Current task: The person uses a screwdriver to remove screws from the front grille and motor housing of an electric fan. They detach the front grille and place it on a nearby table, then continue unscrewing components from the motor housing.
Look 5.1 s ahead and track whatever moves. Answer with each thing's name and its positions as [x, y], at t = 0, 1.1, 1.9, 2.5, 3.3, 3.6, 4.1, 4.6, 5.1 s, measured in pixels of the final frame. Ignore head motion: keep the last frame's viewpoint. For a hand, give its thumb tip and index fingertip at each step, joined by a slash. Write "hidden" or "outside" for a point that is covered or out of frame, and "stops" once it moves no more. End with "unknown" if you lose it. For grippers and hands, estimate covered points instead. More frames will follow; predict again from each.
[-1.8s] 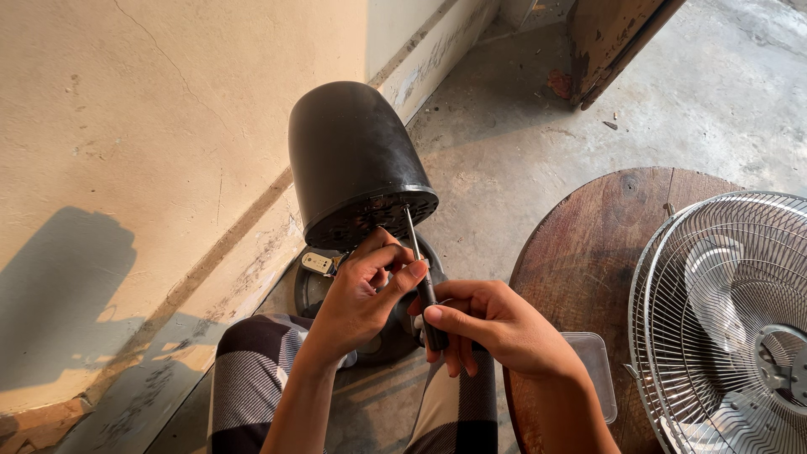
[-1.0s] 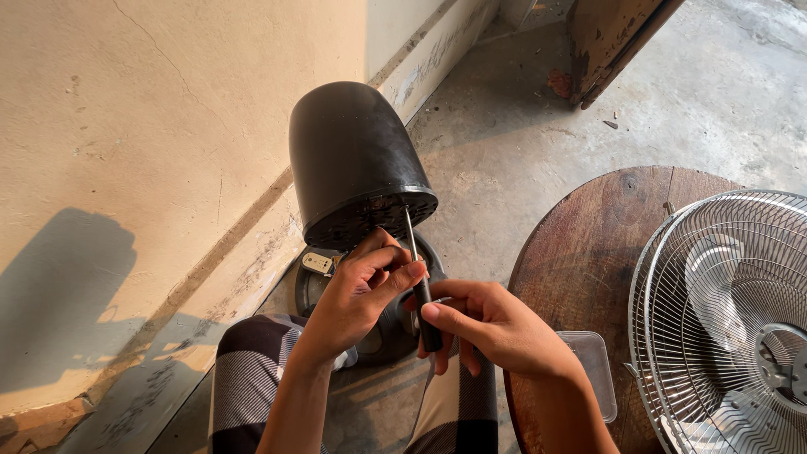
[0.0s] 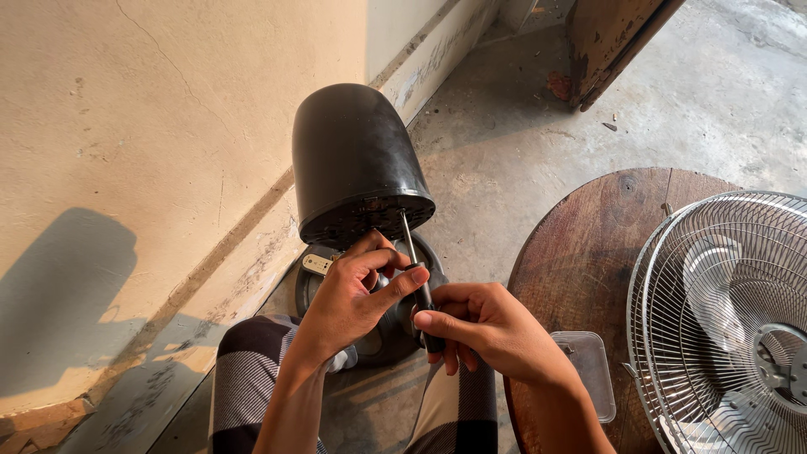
right hand: [420, 312]/[424, 333] [426, 311]/[425, 329] [425, 312]/[411, 317] [421, 312]/[412, 308] [425, 309]/[414, 308] [425, 310]/[416, 310] [426, 313]/[407, 319] [425, 313]/[420, 332] [418, 316]/[424, 332]

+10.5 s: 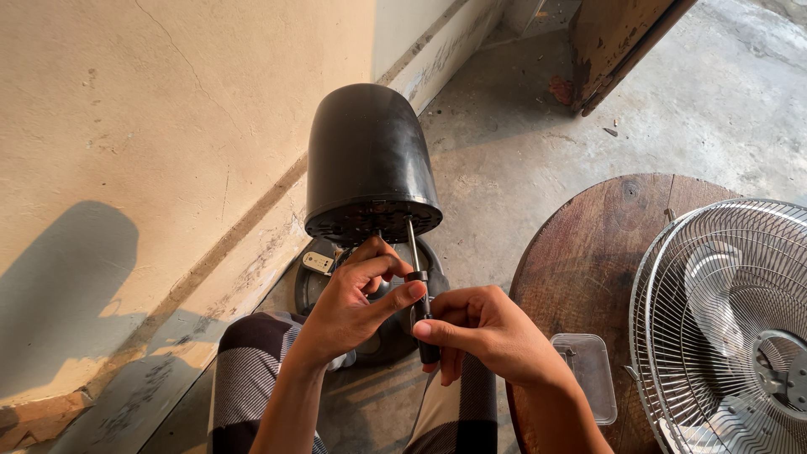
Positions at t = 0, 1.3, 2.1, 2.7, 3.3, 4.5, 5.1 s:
right hand: [420, 323]/[422, 338] [422, 329]/[420, 347] [416, 330]/[417, 338] [420, 322]/[420, 339] [417, 325]/[418, 336] [419, 327]/[419, 336] [410, 333]/[402, 336]

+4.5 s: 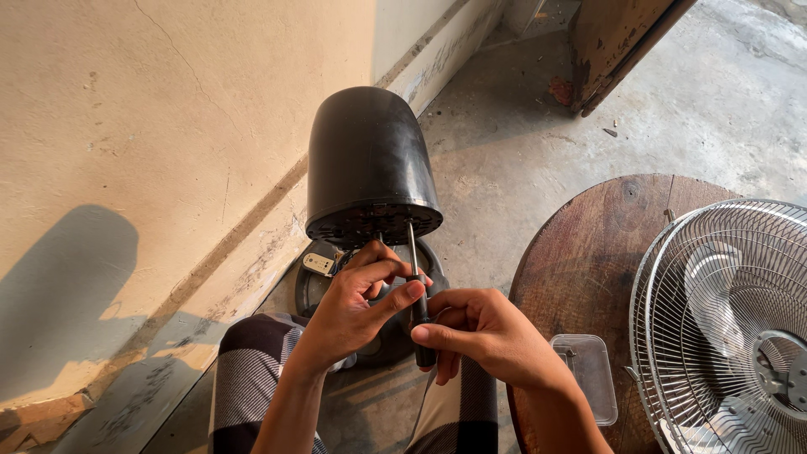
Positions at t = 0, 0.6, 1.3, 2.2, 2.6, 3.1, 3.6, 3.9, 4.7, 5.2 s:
left hand: [420, 289]/[422, 281] [409, 279]/[418, 289] [410, 281]/[413, 290] [411, 285]/[422, 285] [407, 281]/[422, 283] [416, 294]/[421, 284] [417, 289]/[411, 292] [408, 282]/[421, 287] [421, 296]/[415, 288] [411, 282]/[414, 296]
right hand: [418, 327]/[418, 335] [410, 333]/[401, 335] [416, 333]/[411, 330] [409, 333]/[407, 335] [413, 333]/[414, 346] [413, 332]/[414, 339] [412, 335]/[418, 337] [414, 334]/[403, 341] [412, 336]/[416, 340] [413, 333]/[409, 345]

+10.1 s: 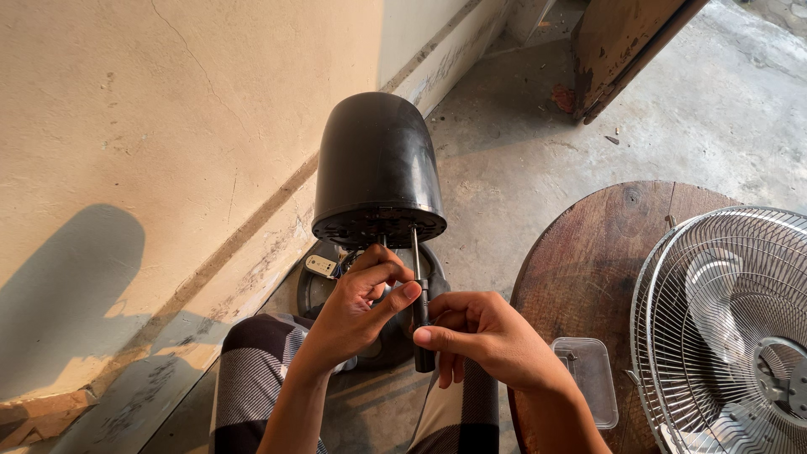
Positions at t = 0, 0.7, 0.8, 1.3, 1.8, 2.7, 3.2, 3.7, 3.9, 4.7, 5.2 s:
right hand: [420, 331]/[421, 339] [418, 341]/[406, 339] [418, 340]/[408, 340] [417, 338]/[418, 342] [414, 341]/[416, 341] [416, 342]/[422, 343] [416, 341]/[409, 350] [416, 340]/[417, 348] stops

